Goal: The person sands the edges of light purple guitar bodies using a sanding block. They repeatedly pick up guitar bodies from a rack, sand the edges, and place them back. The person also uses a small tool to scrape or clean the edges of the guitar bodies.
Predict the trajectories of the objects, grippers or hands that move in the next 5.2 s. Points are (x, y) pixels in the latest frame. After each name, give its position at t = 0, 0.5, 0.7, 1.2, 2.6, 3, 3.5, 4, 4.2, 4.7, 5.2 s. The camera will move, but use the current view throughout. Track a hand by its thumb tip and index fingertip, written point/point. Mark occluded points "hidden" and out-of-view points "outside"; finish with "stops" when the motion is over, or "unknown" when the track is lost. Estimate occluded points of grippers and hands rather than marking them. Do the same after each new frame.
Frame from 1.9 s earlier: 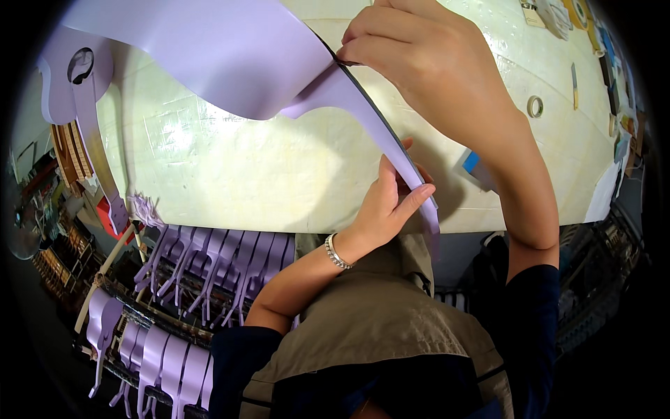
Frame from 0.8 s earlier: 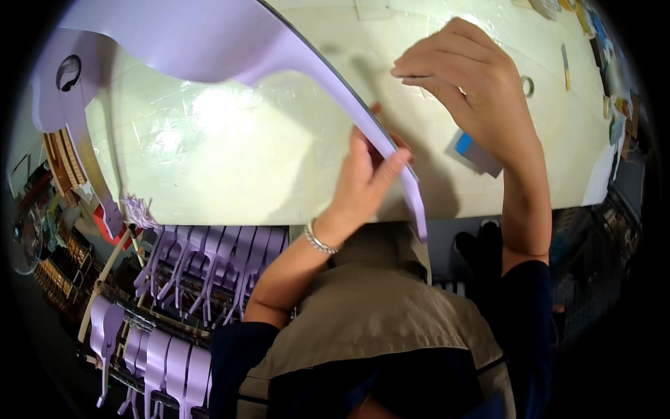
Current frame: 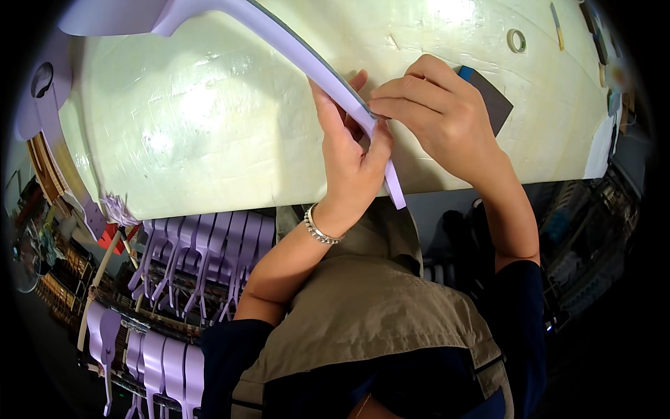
light purple ukulele: (147, 15) (144, 17) (145, 16) (144, 16) (143, 18) (144, 18) (143, 17) (147, 17) (156, 12) outside (119, 226)
left hand: (382, 123)/(312, 69) (382, 122)/(319, 67) (384, 125)/(322, 67) (383, 121)/(322, 66) (382, 123)/(320, 66) (381, 123)/(321, 66) (378, 122)/(321, 65) (378, 125)/(321, 67) (381, 117)/(326, 61) (279, 86)/(272, 59) (116, 295)/(87, 291)
right hand: (400, 113)/(391, 104) (408, 120)/(397, 114) (402, 114)/(394, 107) (402, 113)/(393, 104) (402, 113)/(390, 104) (402, 116)/(390, 104) (398, 117)/(385, 105) (398, 119)/(388, 107) (409, 98)/(400, 86) (378, 110)/(367, 62) (153, 211)/(180, 183)

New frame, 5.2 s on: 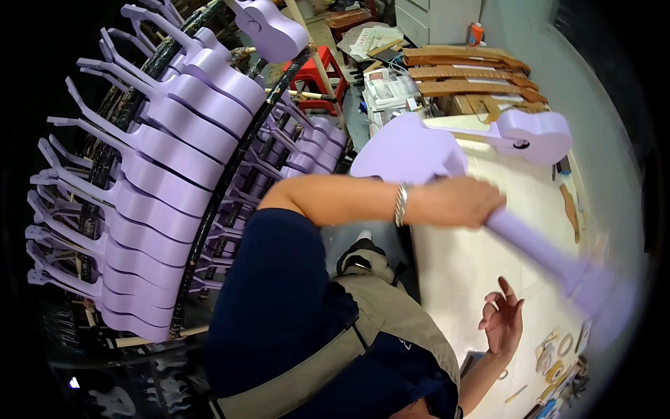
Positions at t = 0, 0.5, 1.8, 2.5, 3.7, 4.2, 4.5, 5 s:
light purple ukulele: (414, 155) (274, 44) (261, 39) stops
light purple ukulele: (225, 82) (225, 82) (232, 91) (398, 136) (476, 239) (477, 249) (473, 247) (470, 249)
left hand: (481, 225)/(490, 205) outside (175, 17)/(154, 35) (323, 21)/(335, 18) (487, 166)/(491, 176) (492, 173)/(495, 174) (479, 158)/(484, 160) (460, 156)/(467, 158)
right hand: (526, 296)/(501, 278) (476, 230)/(465, 217) (474, 207)/(465, 197) (480, 275)/(463, 255) (480, 348)/(483, 313) (475, 351)/(480, 316) (476, 353)/(483, 318) (473, 318)/(493, 316)

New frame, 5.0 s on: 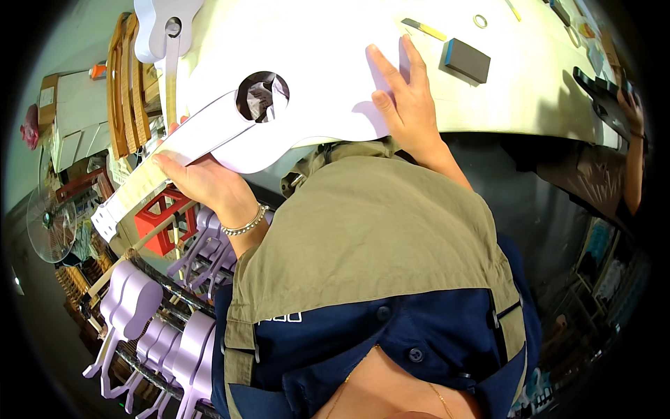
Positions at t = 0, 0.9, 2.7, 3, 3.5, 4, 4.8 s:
light purple ukulele: (281, 92) (295, 101) (301, 86) (301, 86) (301, 86) (301, 86) (303, 92)
small roll of masking tape: (481, 21) (482, 22) (360, 106) (356, 128) (357, 131) (460, 92) (482, 24)
left hand: (154, 159)/(164, 134) (205, 172)/(220, 141) (351, 116)/(348, 105) (345, 131)/(339, 127) (340, 141)/(335, 138) (352, 66)/(349, 71) (237, 169)/(237, 174)
right hand: (369, 92)/(371, 56) (480, 33)/(483, 28) (370, 127)/(373, 116) (373, 134)/(379, 120) (378, 129)/(377, 126) (466, 81)/(462, 80) (450, 13)/(453, 8)

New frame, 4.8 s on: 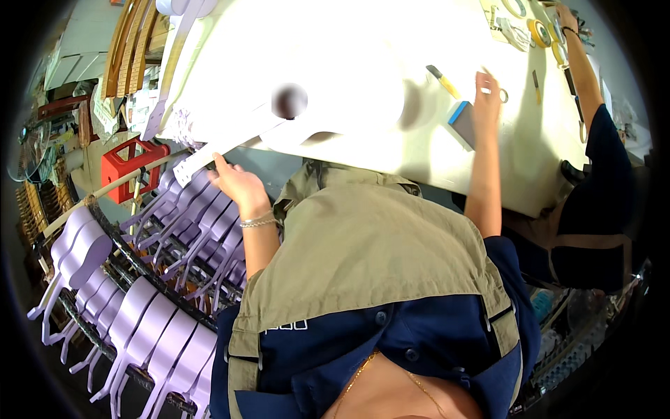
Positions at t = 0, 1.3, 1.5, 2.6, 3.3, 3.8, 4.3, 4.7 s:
light purple ukulele: (304, 96) (296, 92) (291, 116) (257, 124) (250, 159) (259, 147) (252, 150) (261, 134)
left hand: (216, 154)/(214, 156) (130, 140)/(152, 103) (126, 145)/(145, 104) (125, 196)/(138, 149) (212, 161)/(223, 146) (199, 162)/(205, 146) (146, 165)/(147, 142) (152, 162)/(150, 113)
right hand: (476, 74)/(481, 69) (446, 99)/(406, 74) (419, 97)/(396, 93) (361, 133)/(381, 90) (293, 218)/(286, 107) (368, 151)/(340, 84) (334, 142)/(367, 80) (360, 125)/(392, 68)

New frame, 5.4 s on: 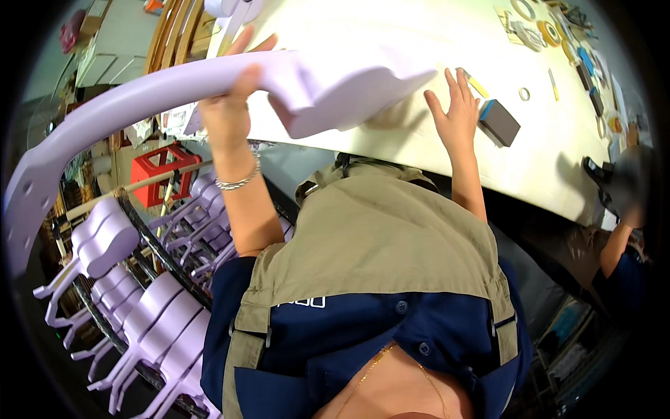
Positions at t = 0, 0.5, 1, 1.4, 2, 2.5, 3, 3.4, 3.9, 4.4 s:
light purple ukulele: (330, 89) (310, 87) (325, 96) (332, 99) (340, 109) (380, 98) (384, 99) (341, 109) (227, 127) (334, 85)
left hand: (259, 67)/(240, 32) (203, 106)/(218, 96) (211, 103)/(226, 88) (215, 102)/(229, 87) (221, 118)/(237, 92) (233, 100)/(224, 70) (217, 106)/(229, 62) (196, 106)/(208, 79) (183, 91)/(184, 69) (188, 55)/(206, 19)
right hand: (421, 95)/(452, 68) (439, 110)/(408, 92) (451, 119)/(417, 102) (457, 120)/(424, 102) (425, 139)/(430, 116) (438, 113)/(435, 94) (457, 112)/(438, 97) (425, 116)/(403, 128) (425, 97)/(383, 109) (431, 109)/(400, 118)

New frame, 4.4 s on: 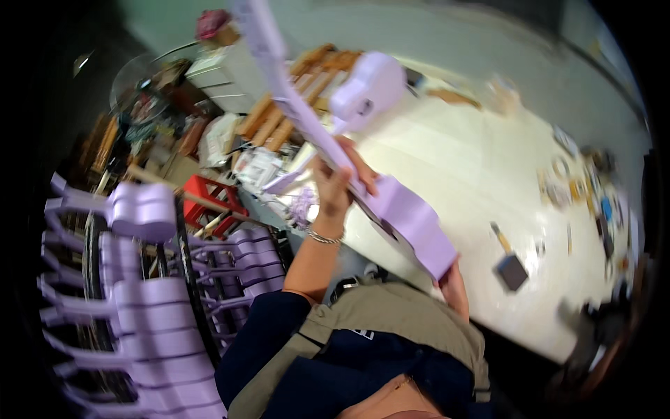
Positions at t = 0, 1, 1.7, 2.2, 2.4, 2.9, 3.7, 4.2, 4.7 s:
light purple ukulele: (400, 218) (440, 205) (425, 209) (428, 205) (427, 205) (434, 211) (438, 220) (429, 218) (402, 189)
small roll of masking tape: (540, 248) (490, 177) (461, 164) (474, 137) (475, 118) (493, 66) (484, 36) (522, 156) (534, 240)
small strip of tape: hidden hidden (444, 156) (430, 141) (433, 142) (458, 82) (423, 51) hidden hidden
left hand: (346, 167)/(353, 144) (442, 143)/(446, 126) (438, 156)/(435, 150) (428, 141)/(417, 136) (433, 144)/(421, 138) (436, 153)/(440, 122) (438, 155)/(452, 138) (437, 174)/(423, 120) (440, 153)/(423, 134)
right hand: (460, 254)/(435, 256) (486, 189)/(489, 185) (451, 161)/(452, 157) (468, 146)/(482, 113) (439, 153)/(452, 135) (463, 90)/(471, 87) (423, 55)/(455, 48) (515, 160)/(523, 151) (528, 243)/(536, 239)

